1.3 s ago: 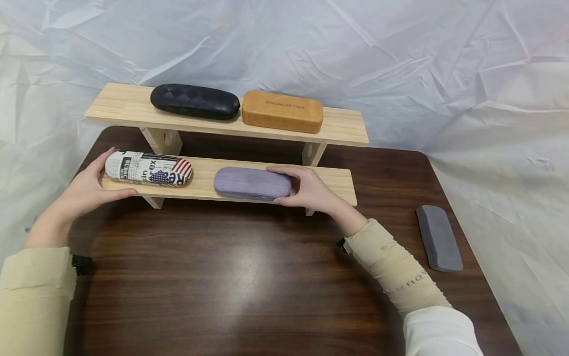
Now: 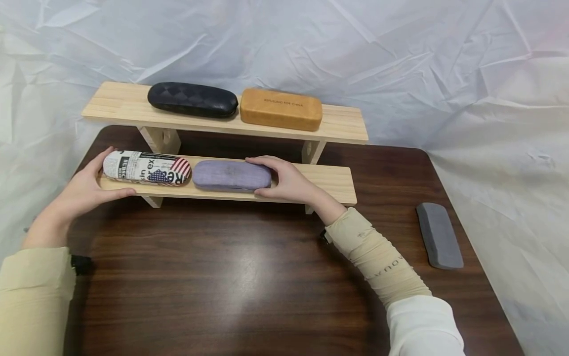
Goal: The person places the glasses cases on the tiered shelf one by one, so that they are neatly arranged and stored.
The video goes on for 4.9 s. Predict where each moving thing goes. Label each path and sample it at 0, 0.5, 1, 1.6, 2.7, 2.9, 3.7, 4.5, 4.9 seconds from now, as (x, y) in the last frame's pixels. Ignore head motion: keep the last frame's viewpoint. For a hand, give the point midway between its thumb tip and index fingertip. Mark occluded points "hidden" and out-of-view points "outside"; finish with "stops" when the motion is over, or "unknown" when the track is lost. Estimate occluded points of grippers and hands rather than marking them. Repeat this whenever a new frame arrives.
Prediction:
right hand: (250, 176) (256, 177) (280, 178) (320, 185) (401, 205) (411, 208) (442, 232) (455, 241) (451, 239)

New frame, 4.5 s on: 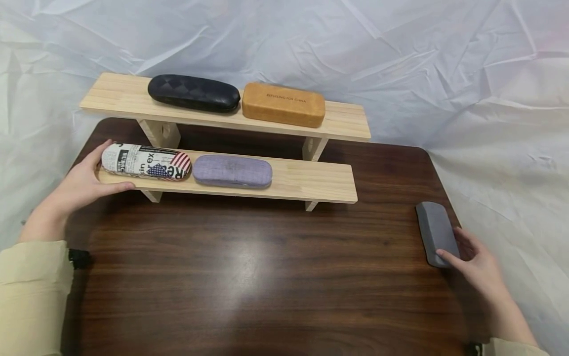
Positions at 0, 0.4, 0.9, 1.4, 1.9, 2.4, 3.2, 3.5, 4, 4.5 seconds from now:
gray glasses case: (437, 234) (437, 235) (434, 233) (419, 225) (404, 205) (377, 195) (333, 183) (326, 180) (314, 178) (312, 177)
right hand: (454, 240) (451, 238) (447, 235) (431, 226) (415, 210) (387, 200) (343, 184) (336, 182) (325, 179) (322, 178)

